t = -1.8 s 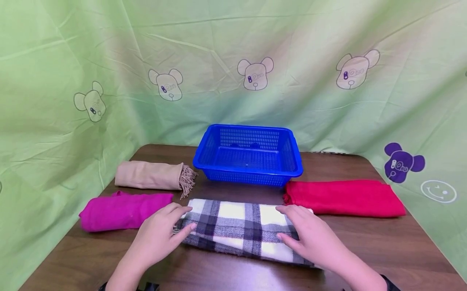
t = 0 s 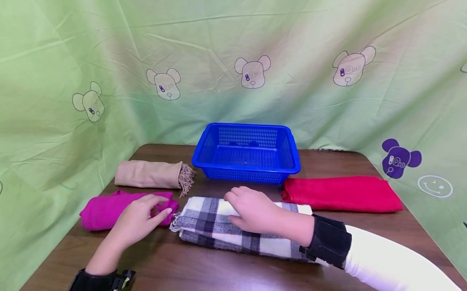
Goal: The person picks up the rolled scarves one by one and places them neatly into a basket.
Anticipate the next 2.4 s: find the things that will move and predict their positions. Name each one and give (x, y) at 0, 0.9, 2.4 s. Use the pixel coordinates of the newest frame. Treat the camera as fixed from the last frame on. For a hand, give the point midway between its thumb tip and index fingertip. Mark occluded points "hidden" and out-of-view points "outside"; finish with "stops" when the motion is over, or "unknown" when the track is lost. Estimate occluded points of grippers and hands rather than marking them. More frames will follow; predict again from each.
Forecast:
left hand: (166, 209) (146, 205) (113, 204)
right hand: (227, 213) (202, 210) (171, 205)

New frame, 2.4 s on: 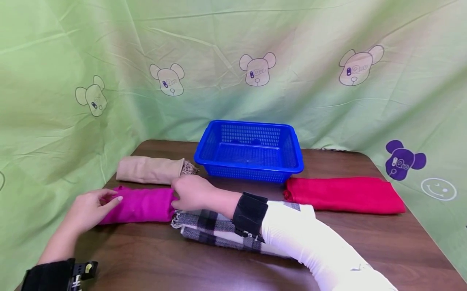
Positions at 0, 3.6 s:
right hand: (173, 203) (158, 204)

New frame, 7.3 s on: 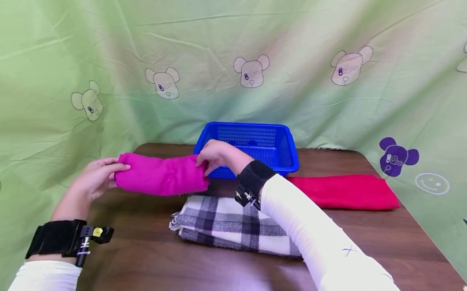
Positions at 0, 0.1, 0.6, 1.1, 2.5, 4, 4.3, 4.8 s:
rolled magenta scarf: (162, 175) (165, 174) (181, 171) (191, 166) (222, 153) (245, 149) stops
right hand: (196, 165) (199, 164) (213, 160) (224, 154) (255, 143) (275, 143) stops

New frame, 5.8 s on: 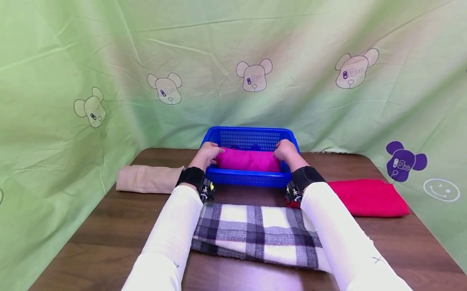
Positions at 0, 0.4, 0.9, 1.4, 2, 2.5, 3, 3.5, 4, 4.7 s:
left hand: (220, 148) (219, 148) (221, 148) (221, 149) (218, 153) (218, 155) (222, 164) (222, 173) (221, 184) (207, 181)
right hand: (279, 153) (282, 151) (279, 151) (279, 152) (283, 156) (285, 159) (282, 163) (286, 173) (293, 184) (296, 201)

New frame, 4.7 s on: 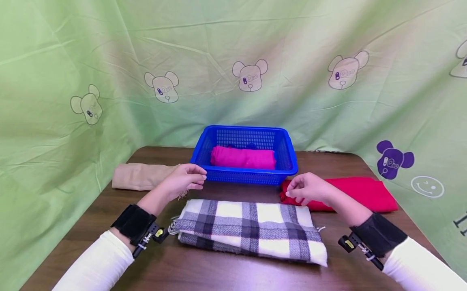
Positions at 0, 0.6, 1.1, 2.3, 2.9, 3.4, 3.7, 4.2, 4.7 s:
left hand: (203, 178) (194, 183) (189, 190) (181, 208) (182, 211) (185, 208) (188, 211) (193, 213) (193, 212)
right hand: (290, 197) (298, 207) (305, 212) (314, 224) (311, 222) (308, 225) (305, 228) stops

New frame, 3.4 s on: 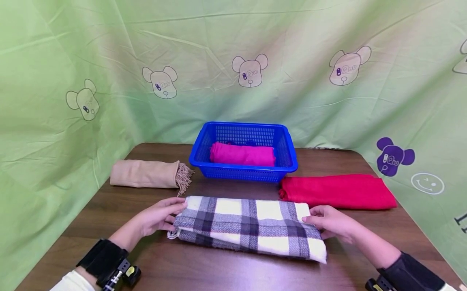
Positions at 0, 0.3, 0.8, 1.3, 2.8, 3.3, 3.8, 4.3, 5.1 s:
black and white plaid scarf: (248, 226) (248, 226) (248, 225) (249, 225) (251, 219) (250, 212) (249, 206) (249, 196) (249, 180)
left hand: (183, 206) (187, 209) (192, 210) (192, 209) (189, 202) (186, 196) (185, 187) (185, 178) (185, 161)
right hand: (307, 223) (305, 226) (302, 225) (303, 224) (309, 215) (309, 209) (309, 199) (309, 191) (309, 173)

